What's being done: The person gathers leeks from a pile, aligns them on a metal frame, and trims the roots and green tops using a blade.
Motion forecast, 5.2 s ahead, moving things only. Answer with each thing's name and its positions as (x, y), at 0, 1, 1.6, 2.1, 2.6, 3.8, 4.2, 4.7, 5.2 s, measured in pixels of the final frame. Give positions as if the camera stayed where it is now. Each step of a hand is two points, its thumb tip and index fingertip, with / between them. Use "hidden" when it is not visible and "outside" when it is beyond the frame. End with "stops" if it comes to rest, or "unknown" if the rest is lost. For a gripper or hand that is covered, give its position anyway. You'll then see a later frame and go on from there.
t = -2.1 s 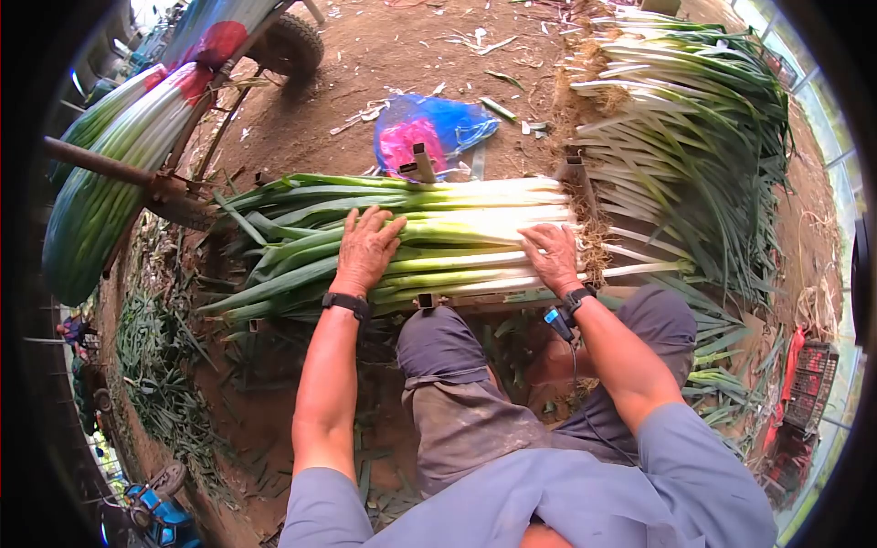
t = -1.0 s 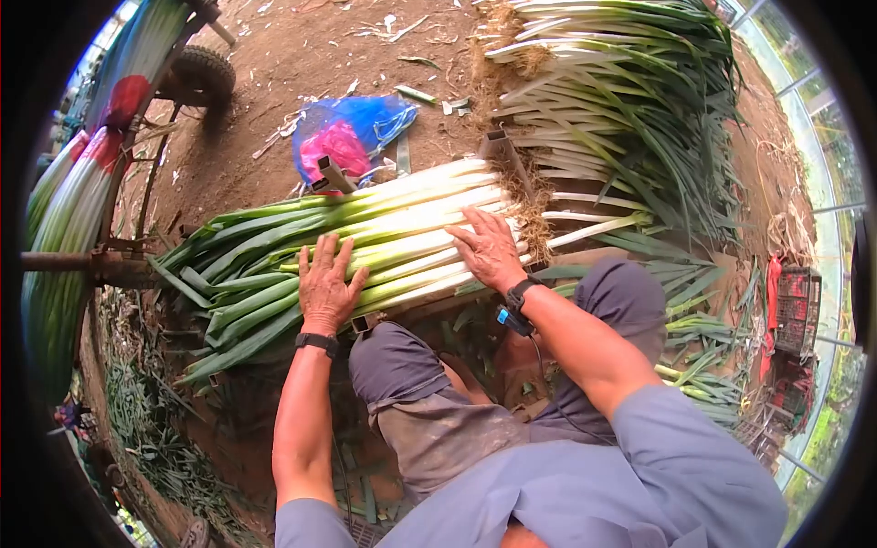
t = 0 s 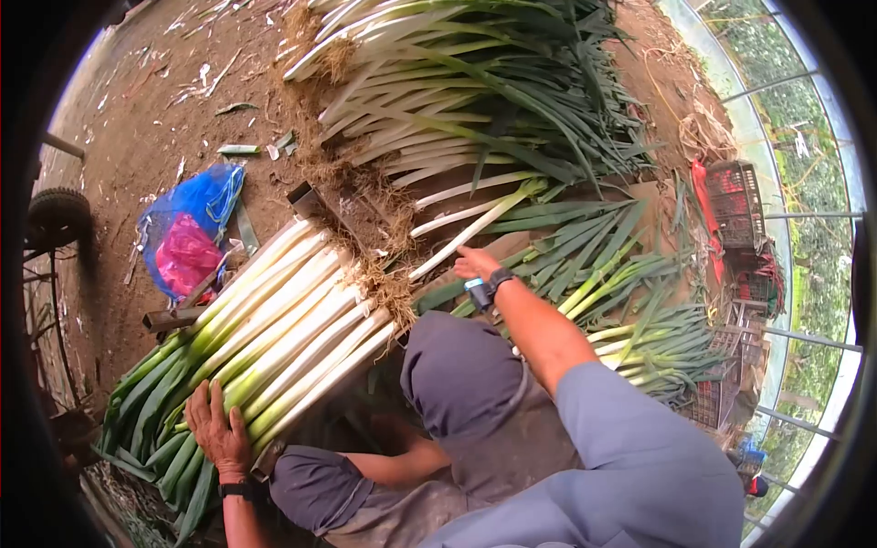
pair of thick leeks: (504, 200) (550, 217) hidden (211, 390) (233, 352) (210, 382) (222, 374) (242, 352) (242, 352)
left hand: (234, 407)/(213, 384) (233, 407)/(211, 385) (235, 406)/(212, 385) (240, 406)/(218, 387) (236, 408)/(214, 388) (223, 396)/(204, 384) (237, 396)/(200, 365) stops
right hand: (455, 245)/(454, 252) (533, 238)/(521, 240) unknown

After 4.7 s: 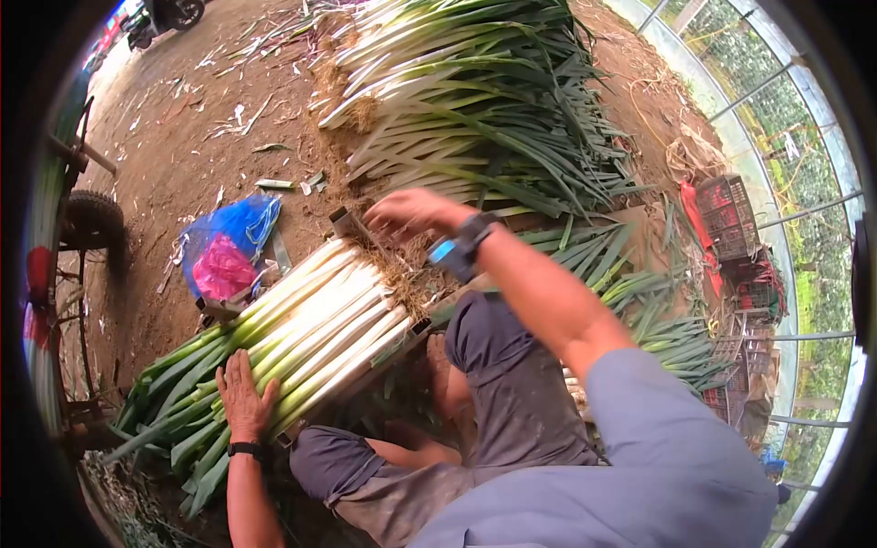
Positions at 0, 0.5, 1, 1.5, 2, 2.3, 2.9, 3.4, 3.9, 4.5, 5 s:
pair of slender leeks: hidden hidden (439, 174) (446, 178) (502, 231) (498, 238) stops
single long leek: hidden hidden hidden (476, 177) (476, 177) (476, 177) (486, 187) (581, 134) (247, 379) (249, 346) (246, 347)
right hand: (374, 210)/(368, 216) (434, 192)/(436, 171) (407, 175)/(396, 161) (436, 212)/(428, 203) (523, 300)/(510, 293) (502, 238)/(499, 238) (500, 179)/(495, 181) (607, 118)/(623, 76) (264, 380)/(248, 369) (293, 319)/(287, 310) (303, 314)/(295, 313)

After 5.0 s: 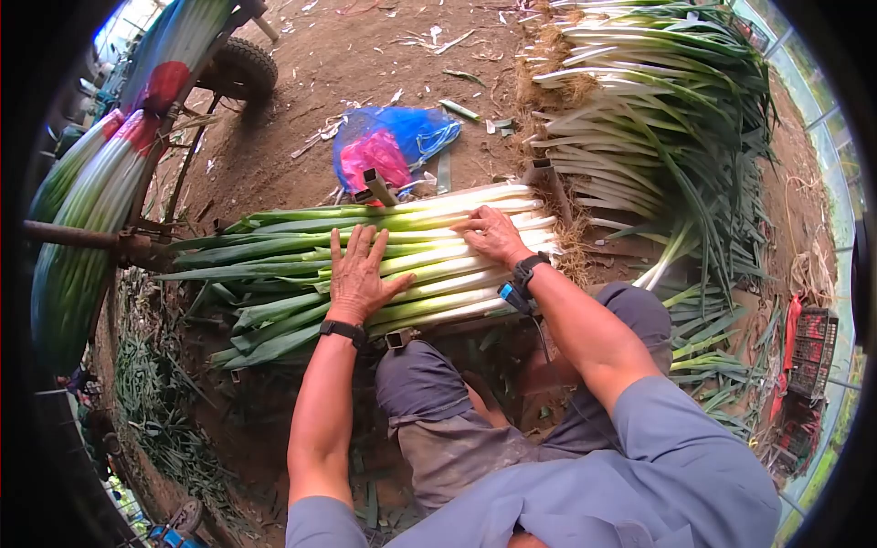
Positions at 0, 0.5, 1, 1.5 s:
single long leek: (395, 237) (427, 230) stops
right hand: (463, 235)/(453, 230) (536, 184)/(526, 176) (649, 139)/(655, 140) (657, 147)/(655, 144)

